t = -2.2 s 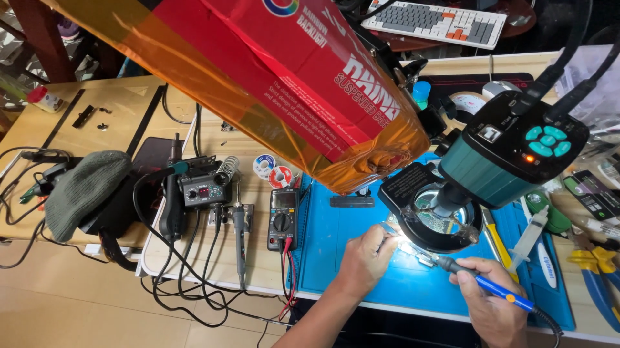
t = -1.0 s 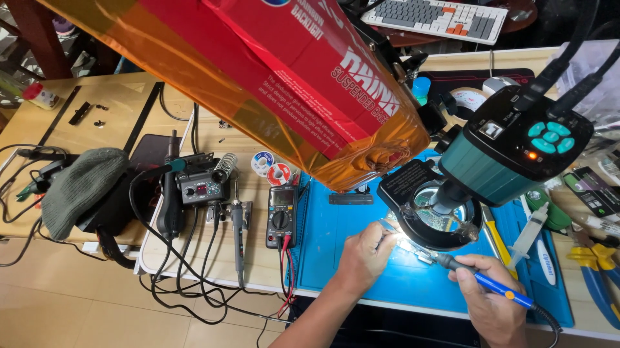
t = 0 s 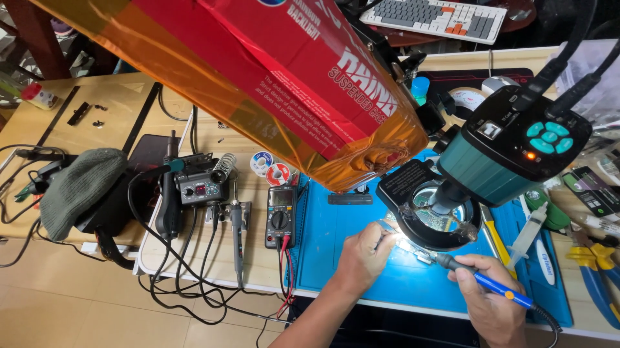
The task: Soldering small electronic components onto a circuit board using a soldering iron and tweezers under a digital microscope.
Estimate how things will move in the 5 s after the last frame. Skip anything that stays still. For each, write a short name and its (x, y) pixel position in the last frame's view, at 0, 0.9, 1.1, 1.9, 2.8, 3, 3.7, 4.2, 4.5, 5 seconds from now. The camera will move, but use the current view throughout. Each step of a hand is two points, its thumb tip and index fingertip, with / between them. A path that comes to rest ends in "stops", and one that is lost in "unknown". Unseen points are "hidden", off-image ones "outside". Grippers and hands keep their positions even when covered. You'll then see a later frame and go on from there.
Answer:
blue soldering iron: (480, 277) (480, 279) (480, 278) (479, 279) (483, 280) (488, 281) (496, 286) (504, 287) (503, 283) (508, 282)
metal tweezers: (380, 240) (380, 239) (379, 240) (379, 240) (375, 237) (376, 231) (369, 231) (384, 223) hidden hidden
green circuit board: (411, 244) (411, 244) (411, 244) (411, 244) (411, 244) (411, 244) (411, 244) (414, 242) (422, 243) (423, 245)
left hand: (392, 236)/(382, 244) (393, 238)/(383, 243) (394, 237)/(384, 243) (393, 238)/(383, 245) (392, 235)/(389, 234) (391, 234)/(394, 226) (389, 259)/(370, 247) (403, 256)/(381, 236) (446, 278)/(390, 227) (434, 268)/(383, 216)
right hand: (460, 268)/(458, 256) (460, 268)/(459, 256) (460, 268)/(459, 256) (461, 268)/(459, 256) (464, 268)/(463, 256) (467, 269)/(467, 257) (477, 272)/(477, 262) (485, 274)/(487, 262) (484, 275)/(495, 261) (490, 275)/(494, 261)

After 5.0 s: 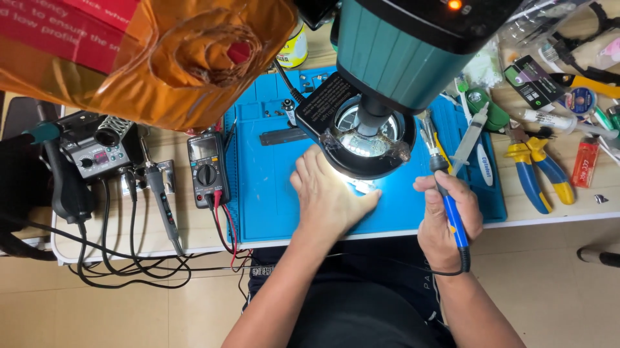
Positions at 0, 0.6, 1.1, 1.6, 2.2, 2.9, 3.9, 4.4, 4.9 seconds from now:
blue soldering iron: (448, 197) (412, 194) (411, 186) (417, 191) (418, 192) (417, 191) (415, 193) (416, 203) (412, 215)
metal tweezers: hidden hidden hidden hidden hidden (312, 175) (300, 189) (298, 181) (295, 170)
green circuit board: (364, 174) (361, 179) (365, 176) (374, 181) (375, 181) (375, 181) (374, 183) (371, 186) (368, 183)
left hand: (379, 195)/(321, 149) (353, 214)/(326, 156) (352, 216)/(325, 168) (351, 218)/(328, 174) (354, 221)/(332, 166) (310, 185)/(322, 183) (307, 191)/(305, 178) (309, 184)/(315, 176) (307, 175)/(308, 165)
right hand: (430, 193)/(434, 178) (389, 189)/(406, 164) (381, 196)/(412, 155) (381, 204)/(417, 159) (380, 204)/(416, 164) (378, 205)/(413, 165) (381, 210)/(411, 169) (381, 212)/(408, 180) (379, 218)/(401, 200)

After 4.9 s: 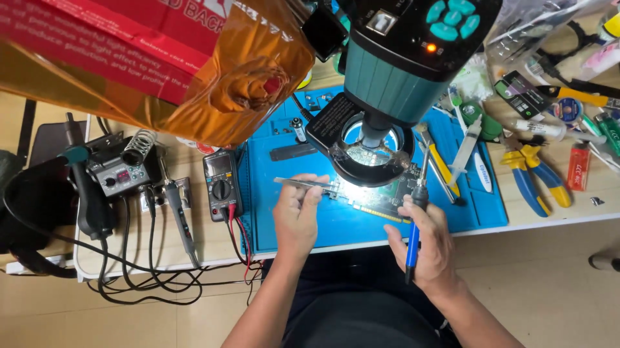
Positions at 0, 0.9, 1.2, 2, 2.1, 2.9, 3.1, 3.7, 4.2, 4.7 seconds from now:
blue soldering iron: (416, 222) (409, 206) (410, 204) (418, 211) (417, 214) (419, 218) (418, 219) (417, 220) (415, 224) (418, 229)
metal tweezers: (304, 184) (314, 176) (317, 173) (321, 180) (320, 180) (325, 183) (325, 188) (330, 197) stops
green circuit board: (373, 193) (369, 199) (370, 199) (375, 210) (375, 211) (378, 213) (377, 214) (380, 215) (379, 218) (377, 222)
left hand: (316, 188)/(316, 178) (326, 181)/(328, 168) (320, 178)/(320, 166) (333, 185)/(333, 178) (333, 185)/(334, 178) (338, 186)/(336, 181) stops
right hand: (385, 227)/(405, 208) (377, 230)/(398, 184) (378, 231)/(402, 181) (383, 244)/(410, 189) (378, 247)/(409, 193) (374, 244)/(412, 201) (375, 243)/(412, 202) (374, 247)/(411, 202) (366, 249)/(412, 208) (371, 255)/(411, 212)

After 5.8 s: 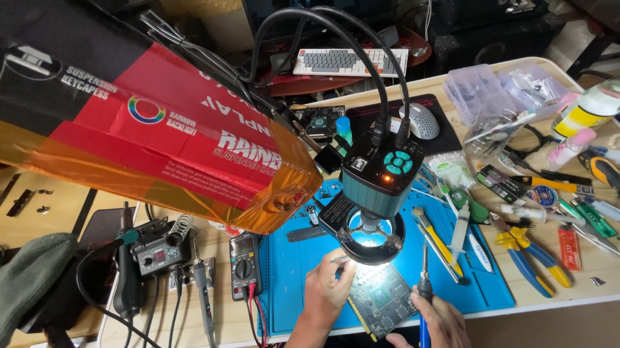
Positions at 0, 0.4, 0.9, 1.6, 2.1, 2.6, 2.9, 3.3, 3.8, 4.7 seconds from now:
blue soldering iron: (424, 309) (426, 310) (430, 295) (426, 286) (425, 292) (423, 293) stops
right hand: (386, 331)/(414, 293) (414, 314)/(413, 293) (411, 287)/(413, 273) (403, 279)/(403, 271) (402, 283)/(400, 275) (402, 285)/(398, 274) stops

